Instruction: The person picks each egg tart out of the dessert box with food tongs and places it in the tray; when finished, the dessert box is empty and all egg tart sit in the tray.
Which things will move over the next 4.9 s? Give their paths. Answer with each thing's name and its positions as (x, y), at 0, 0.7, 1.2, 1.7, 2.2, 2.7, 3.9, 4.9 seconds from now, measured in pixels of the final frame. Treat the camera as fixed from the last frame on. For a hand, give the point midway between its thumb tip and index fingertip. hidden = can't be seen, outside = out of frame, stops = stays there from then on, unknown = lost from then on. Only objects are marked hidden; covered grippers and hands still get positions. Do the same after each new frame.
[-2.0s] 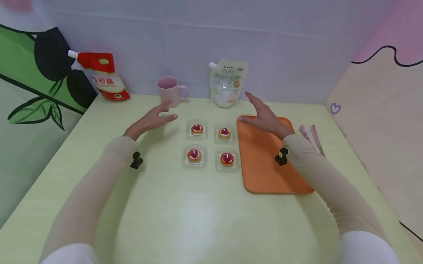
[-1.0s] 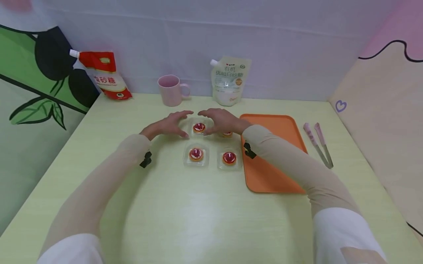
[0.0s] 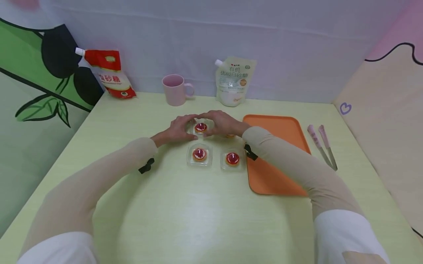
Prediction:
clear plastic dessert box lid: (201, 127) (201, 127) (201, 127) (201, 126) (201, 126) (200, 125) (205, 120) (209, 115)
right hand: (194, 126) (194, 127) (193, 127) (192, 127) (193, 127) (192, 126) (199, 121) (204, 116)

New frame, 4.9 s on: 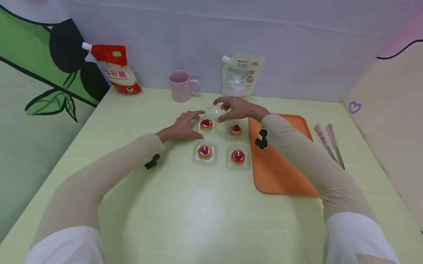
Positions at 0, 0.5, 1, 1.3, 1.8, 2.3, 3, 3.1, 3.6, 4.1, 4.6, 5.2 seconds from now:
clear plastic dessert box lid: (215, 112) (209, 97) (210, 96) (210, 93) (208, 91) (205, 92) (203, 100) (203, 101) (203, 106) stops
left hand: (199, 124) (194, 101) (199, 95) (197, 91) (193, 90) (189, 91) (187, 99) (187, 100) (187, 103) (188, 103) (186, 100) (182, 101)
right hand: (210, 113) (207, 94) (207, 91) (208, 87) (207, 84) (205, 90) (202, 98) (202, 99) (202, 102) (202, 102) (204, 100) (213, 96)

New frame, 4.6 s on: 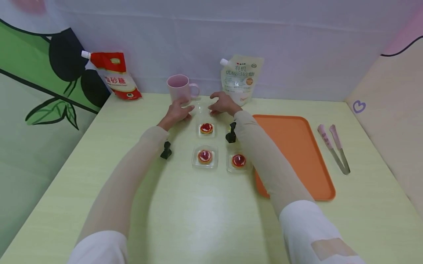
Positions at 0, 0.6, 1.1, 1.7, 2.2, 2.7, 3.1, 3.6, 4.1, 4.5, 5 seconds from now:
left hand: (185, 104) (181, 105) (197, 107) (225, 127) (229, 133) stops
right hand: (204, 103) (213, 99) (222, 102) (237, 121) (235, 133) (233, 133) (234, 133) (234, 133) (233, 131) stops

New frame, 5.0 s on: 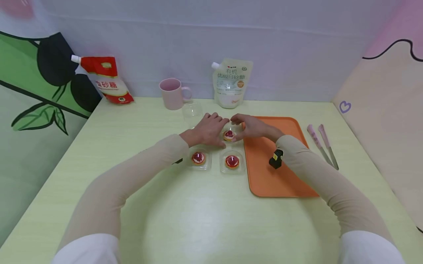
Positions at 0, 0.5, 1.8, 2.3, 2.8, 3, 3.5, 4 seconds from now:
clear plastic dessert box lid: (231, 131) (232, 130) (232, 105) (230, 101) (229, 99) (228, 99) (227, 101) (228, 110)
left hand: (222, 134) (224, 132) (225, 107) (222, 100) (219, 97) (217, 96) (214, 99) (214, 106)
right hand: (225, 130) (228, 129) (232, 108) (230, 104) (231, 100) (231, 99) (230, 99) (228, 106)

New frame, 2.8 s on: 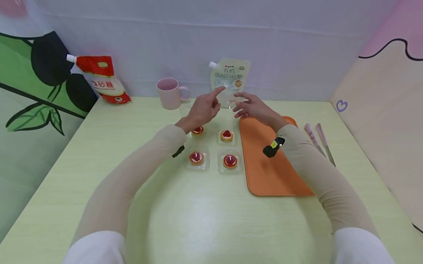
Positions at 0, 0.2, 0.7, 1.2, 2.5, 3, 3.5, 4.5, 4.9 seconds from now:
clear plastic dessert box lid: (227, 99) (226, 98) (225, 100) (226, 109) (225, 115) stops
left hand: (217, 96) (215, 96) (212, 99) (212, 106) (212, 103) (208, 99) (193, 116) (182, 156) (184, 158)
right hand: (229, 99) (229, 98) (228, 98) (226, 105) (227, 107) (231, 104) (222, 107) (188, 151) (187, 156)

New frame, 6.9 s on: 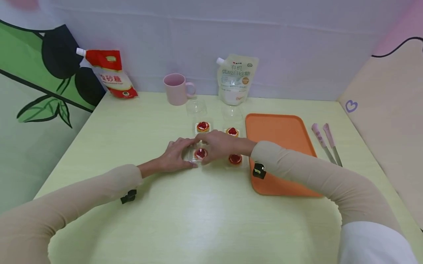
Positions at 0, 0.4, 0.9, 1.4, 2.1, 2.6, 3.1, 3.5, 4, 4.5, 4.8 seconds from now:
clear plastic dessert box lid: (200, 151) (203, 148) (205, 144) (204, 138) (199, 125) (194, 114) (183, 106) (177, 106) (171, 113) (168, 117) (168, 117)
left hand: (192, 152) (193, 151) (192, 153) (192, 150) (189, 119) (183, 108) (170, 102) (162, 103) (157, 108) (155, 113) (156, 114)
right hand: (192, 153) (195, 150) (200, 145) (200, 140) (196, 117) (193, 107) (185, 100) (177, 102) (172, 109) (170, 113) (170, 115)

